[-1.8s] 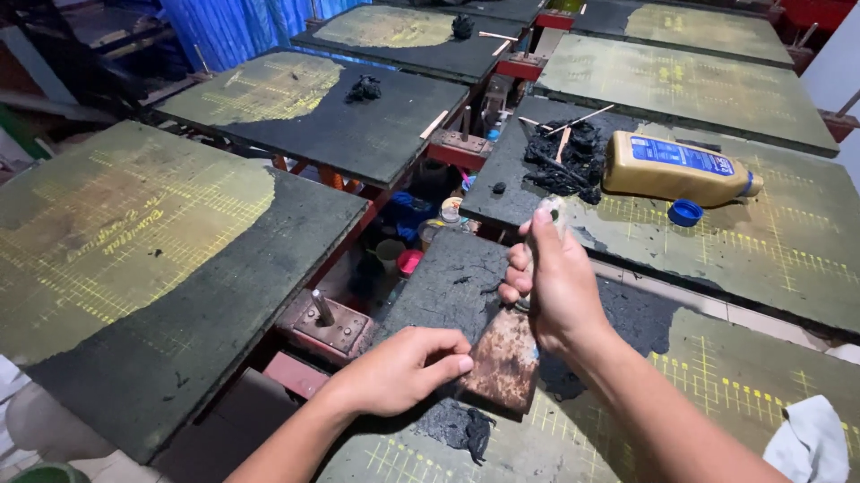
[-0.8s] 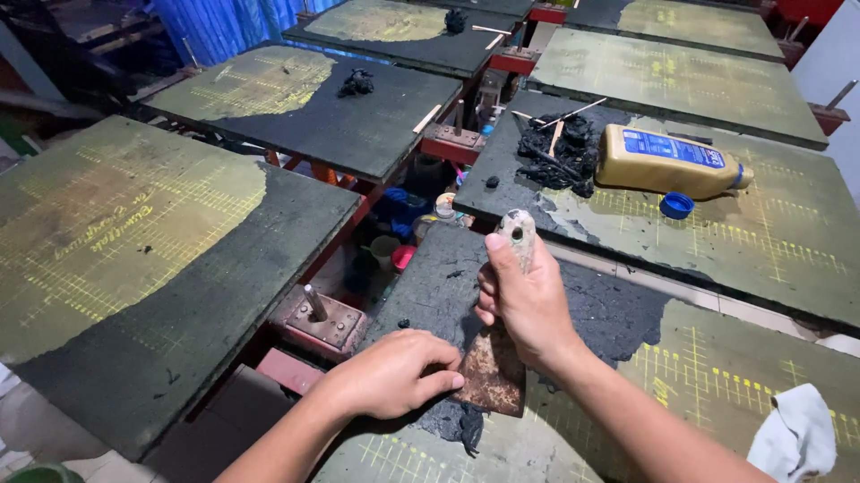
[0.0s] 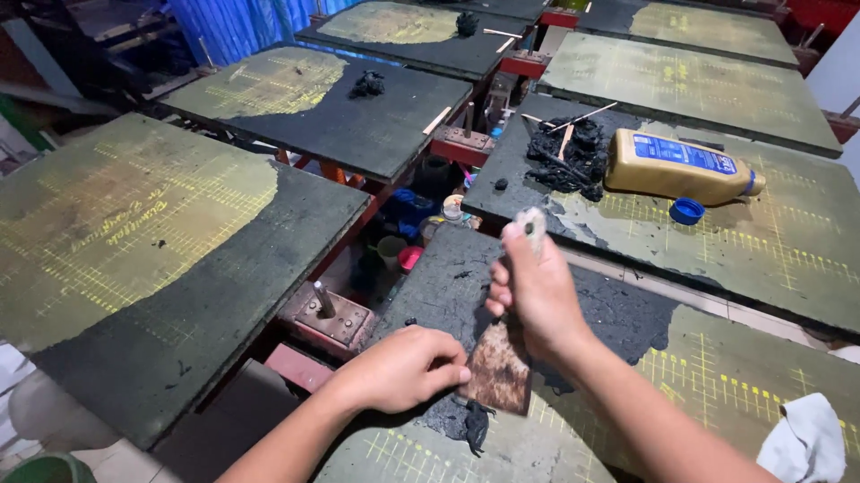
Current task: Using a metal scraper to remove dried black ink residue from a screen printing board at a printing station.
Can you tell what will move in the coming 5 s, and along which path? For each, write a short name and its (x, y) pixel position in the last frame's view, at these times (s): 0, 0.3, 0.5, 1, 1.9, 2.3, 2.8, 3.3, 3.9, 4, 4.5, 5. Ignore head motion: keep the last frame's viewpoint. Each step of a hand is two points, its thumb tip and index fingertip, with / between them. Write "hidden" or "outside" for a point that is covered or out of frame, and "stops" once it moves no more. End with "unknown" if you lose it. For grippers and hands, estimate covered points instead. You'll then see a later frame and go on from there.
rusty metal scraper: (505, 333) (506, 338) (505, 338) (537, 310) (515, 332) (502, 332) (505, 331) (498, 331) (496, 332) (495, 332) (493, 336) (523, 313)
left hand: (468, 373)/(454, 382) (468, 381)/(436, 383) (468, 384)/(439, 388) (473, 351)/(474, 345) (457, 358)/(448, 369) (469, 365)/(469, 365) (467, 361)/(474, 361) (461, 360)/(463, 364) (460, 364)/(460, 367) (458, 365)/(457, 368) (458, 370)/(456, 374) (468, 336)/(475, 352)
right hand: (505, 226)/(509, 249) (501, 239)/(513, 258) (496, 242)/(507, 257) (564, 205)/(550, 226) (501, 235)/(498, 232) (504, 232)/(499, 223) (502, 230)/(501, 225) (487, 234)/(490, 225) (481, 240)/(482, 231) (481, 241)/(482, 232) (478, 245)/(479, 237) (538, 208)/(530, 212)

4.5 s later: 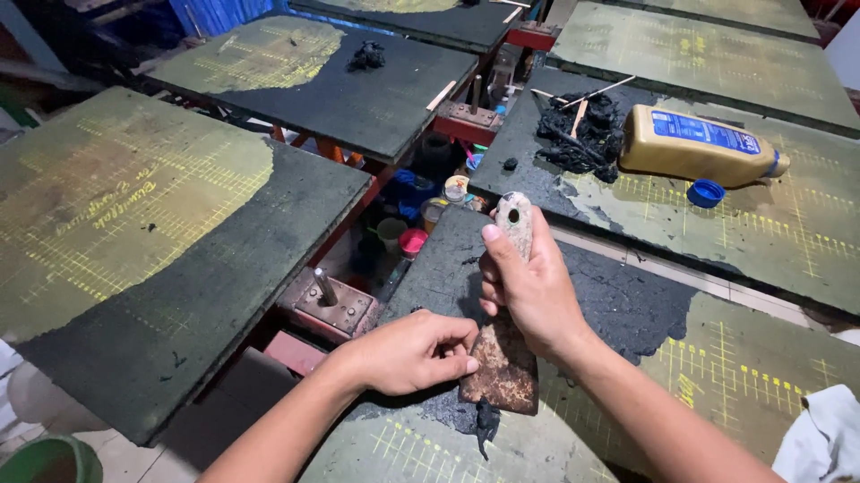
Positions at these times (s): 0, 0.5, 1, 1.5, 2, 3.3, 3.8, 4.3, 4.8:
rusty metal scraper: (504, 327) (536, 304) (515, 325) (514, 328) (514, 317) (510, 324) (507, 324) (507, 327) (521, 314)
left hand: (466, 363)/(464, 366) (478, 328)/(484, 344) (482, 371)/(471, 361) (481, 374)/(464, 364) (479, 357)/(469, 354) (475, 371)/(464, 365) (478, 360)/(462, 359) (467, 362)/(461, 365) (476, 345)/(477, 351)
right hand: (489, 231)/(490, 223) (555, 191)/(545, 196) (507, 220)/(513, 226) (508, 222)/(509, 227) (513, 215)/(516, 218) (500, 218)/(502, 224) (498, 223)/(507, 233) (493, 233)/(500, 224) (550, 197)/(532, 203)

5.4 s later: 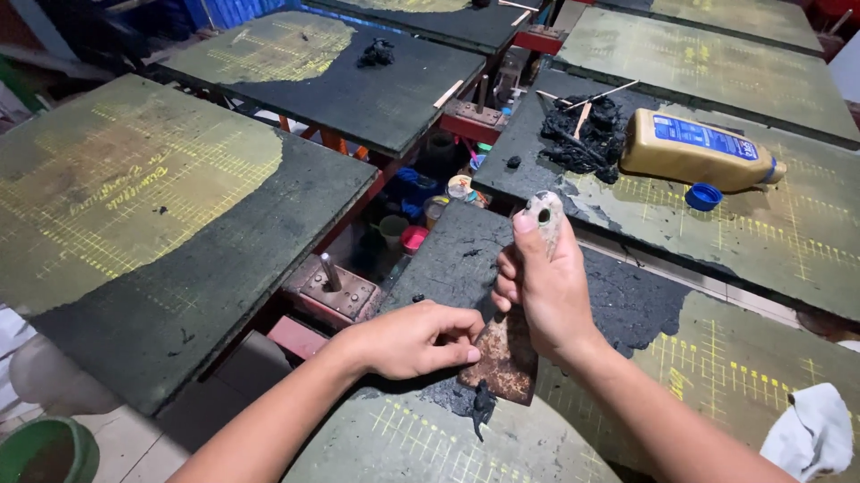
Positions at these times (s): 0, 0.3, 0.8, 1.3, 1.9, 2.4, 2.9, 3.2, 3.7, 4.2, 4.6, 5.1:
rusty metal scraper: (511, 322) (510, 322) (529, 305) (517, 314) (517, 323) (516, 325) (517, 325) (520, 317) (515, 322) (509, 321) (507, 324) (515, 321)
left hand: (471, 352)/(466, 353) (469, 349)/(468, 355) (474, 339)/(466, 361) (482, 303)/(494, 304) (492, 345)/(493, 346) (488, 343)/(480, 347) (488, 341)/(479, 347) (491, 334)/(485, 339) (488, 341)/(473, 346) (482, 348)/(463, 349) (483, 349)/(463, 351) (487, 344)/(472, 349)
right hand: (521, 216)/(523, 231) (520, 216)/(523, 231) (569, 187)/(551, 199) (527, 209)/(518, 211) (526, 218)/(523, 220) (522, 225)/(518, 223) (532, 216)/(522, 217) (546, 208)/(534, 211) (526, 216)/(526, 221) (516, 221)/(517, 223) stops

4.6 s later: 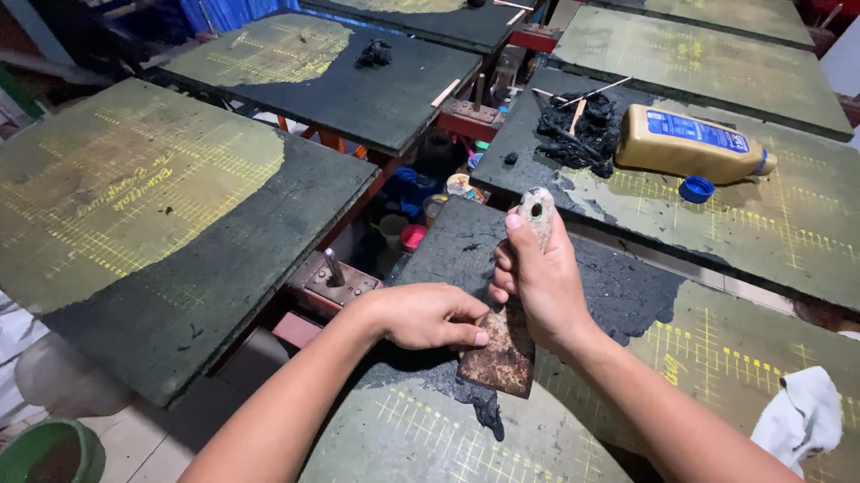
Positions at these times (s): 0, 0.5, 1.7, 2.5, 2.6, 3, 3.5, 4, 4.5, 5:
left hand: (483, 337)/(464, 340) (487, 332)/(473, 338) (489, 343)/(468, 346) (480, 337)/(468, 346) (487, 325)/(477, 337) (483, 336)/(469, 343) (484, 346)/(466, 355) (479, 343)/(467, 355) (492, 325)/(495, 326) (485, 339)/(478, 344)
right hand: (512, 216)/(512, 217) (512, 211)/(516, 214) (506, 235)/(516, 228) (504, 232)/(515, 224) (520, 222)/(531, 213) (505, 228)/(515, 221) (500, 238)/(509, 227) (492, 234)/(501, 225) (507, 219)/(515, 213) (494, 229)/(506, 221)

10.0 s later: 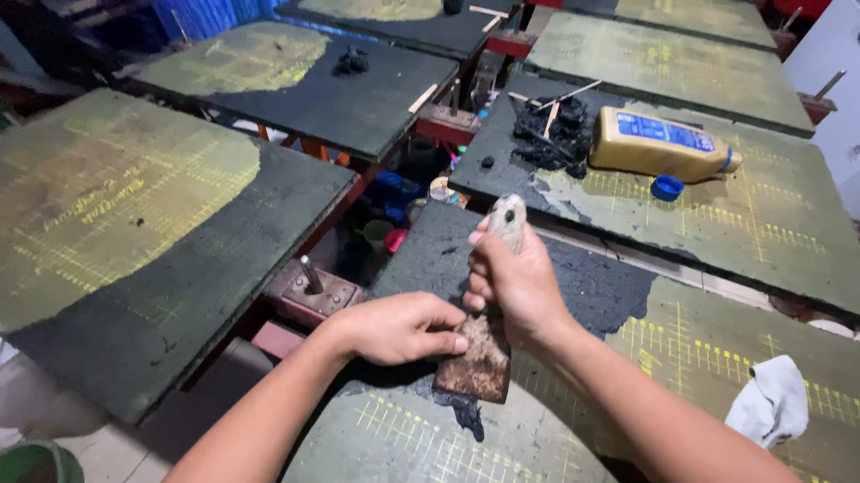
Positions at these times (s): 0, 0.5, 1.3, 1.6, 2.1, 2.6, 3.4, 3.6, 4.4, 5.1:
rusty metal scraper: (482, 319) (487, 325) (487, 330) (499, 312) (482, 328) (488, 319) (490, 311) (492, 306) (495, 331) (491, 334)
left hand: (459, 343)/(442, 351) (463, 346)/(443, 351) (467, 354)/(442, 363) (474, 323)/(457, 337) (457, 352)/(439, 362) (467, 331)/(450, 344) (475, 330)/(457, 341) (474, 331)/(461, 346) (471, 349)/(467, 360) (470, 351)/(471, 363)
right hand: (472, 235)/(481, 226) (477, 241)/(488, 231) (478, 245)/(489, 236) (497, 212)/(506, 209) (474, 245)/(483, 236) (472, 232)/(483, 223) (498, 210)/(481, 220) (490, 210)/(481, 214) (488, 221)/(496, 250) (482, 226)/(491, 252)

